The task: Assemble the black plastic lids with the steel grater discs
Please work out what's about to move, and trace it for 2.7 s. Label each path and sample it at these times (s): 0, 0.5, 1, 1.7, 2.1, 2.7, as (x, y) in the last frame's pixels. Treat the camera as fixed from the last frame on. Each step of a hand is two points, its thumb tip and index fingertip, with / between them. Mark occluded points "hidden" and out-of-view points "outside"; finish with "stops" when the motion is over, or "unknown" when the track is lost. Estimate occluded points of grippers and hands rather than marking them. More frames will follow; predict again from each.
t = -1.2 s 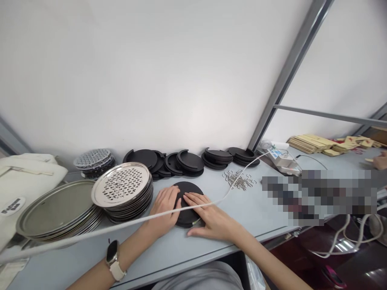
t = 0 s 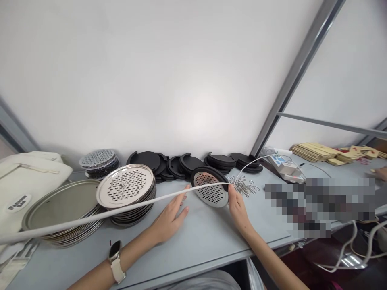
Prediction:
black plastic lid with steel grater disc: (211, 188) (203, 197) (200, 196) (213, 193) (212, 192) (216, 192)
left hand: (187, 208)/(189, 187) (189, 213)/(196, 194) (186, 212)/(194, 196) (184, 217)/(194, 208) (191, 221)/(201, 200) (192, 219)/(205, 201)
right hand: (229, 185)/(225, 197) (222, 184)/(208, 187) (210, 196)/(205, 191) (224, 185)/(224, 186) (223, 185)/(219, 187) (228, 187)/(229, 183)

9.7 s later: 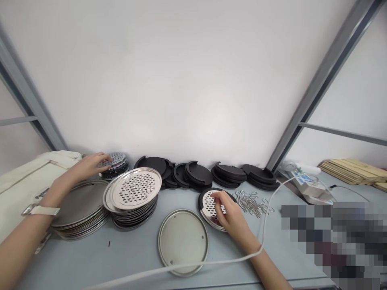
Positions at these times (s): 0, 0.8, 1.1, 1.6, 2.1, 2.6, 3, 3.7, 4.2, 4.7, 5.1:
thin spiked perforated steel disc: (111, 160) (170, 210) (184, 234) (184, 235) (181, 236) (182, 238) (183, 237) (189, 239) stops
left hand: (116, 163)/(111, 162) (161, 236)/(171, 226) (187, 254)/(191, 250) (168, 223)/(183, 216) (166, 217)/(178, 211) (167, 216)/(177, 213) (167, 216)/(178, 213) (172, 216)/(178, 212) stops
right hand: (218, 202)/(212, 200) (213, 204)/(208, 204) (214, 203)/(209, 204) (205, 214)/(199, 213) (189, 243)/(179, 225) (189, 241)/(182, 231) (192, 231)/(181, 225) (196, 223)/(193, 228) (201, 220)/(190, 223) (197, 226)/(186, 220) (199, 222)/(190, 209)

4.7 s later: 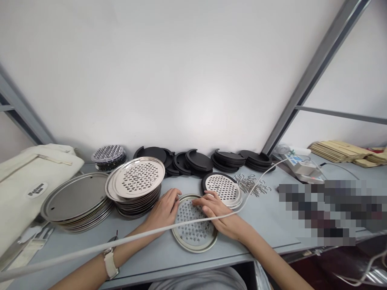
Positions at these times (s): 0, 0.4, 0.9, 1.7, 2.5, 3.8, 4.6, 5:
round grey-green metal tray: (195, 223) (194, 223) (194, 223) (187, 218) stops
thin spiked perforated steel disc: (195, 222) (194, 222) (193, 222) (188, 217) stops
left hand: (177, 201)/(183, 199) (176, 201)/(182, 198) (173, 206)/(177, 198) (180, 223)/(180, 229) (184, 216)/(191, 200) (166, 202)/(174, 187) (168, 205)/(175, 190) (169, 205)/(176, 191)
right hand: (204, 208)/(192, 203) (206, 204)/(196, 193) (207, 200)/(201, 201) (203, 206)/(196, 200) (198, 217)/(188, 203) (199, 213)/(193, 208) (199, 209)/(197, 209) (200, 209)/(196, 208)

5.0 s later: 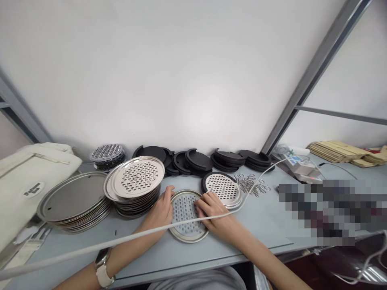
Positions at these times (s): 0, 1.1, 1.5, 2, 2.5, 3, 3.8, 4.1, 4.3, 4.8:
round grey-green metal tray: (189, 216) (188, 230) stops
thin spiked perforated steel disc: (189, 215) (188, 228) stops
left hand: (169, 205)/(176, 190) (176, 202)/(184, 201) (176, 202)/(186, 201) (176, 203)/(185, 201) (174, 204)/(186, 201) (173, 205)/(186, 201) (175, 204)/(184, 204) (176, 203)/(183, 205) (176, 203)/(182, 206) (172, 204)/(179, 207)
right hand: (200, 209)/(196, 208) (197, 216)/(193, 212) (197, 215)/(193, 217) (197, 214)/(191, 215) (195, 213)/(194, 212) (191, 212)/(190, 212) (183, 209)/(182, 212) (182, 208)/(180, 212) (181, 208)/(180, 213) (185, 202)/(181, 204)

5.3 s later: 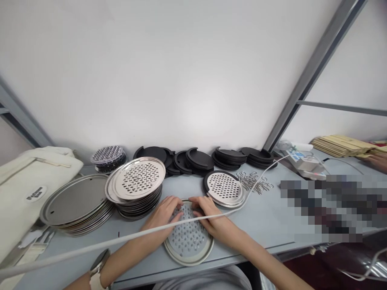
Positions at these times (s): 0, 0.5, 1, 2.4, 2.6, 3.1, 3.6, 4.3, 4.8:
round grey-green metal tray: (189, 232) (188, 233) (189, 235) (189, 236) (189, 236) (191, 239) (191, 240) (192, 240) (191, 245)
thin spiked perforated steel disc: (189, 230) (188, 231) (189, 233) (189, 233) (189, 233) (191, 237) (191, 239) (192, 240) (191, 243)
left hand: (181, 211)/(183, 210) (181, 211)/(182, 216) (182, 210)/(183, 216) (183, 219)/(183, 218) (182, 220)/(185, 216) (184, 223)/(187, 214) (185, 224)/(189, 218) (184, 222)/(188, 220) (179, 209)/(184, 213)
right hand: (197, 212)/(189, 204) (196, 213)/(192, 215) (195, 214)/(192, 215) (194, 216)/(185, 209) (194, 217)/(186, 207) (194, 219)/(188, 210) (194, 217)/(191, 217) (195, 214)/(194, 220) (195, 214)/(195, 222)

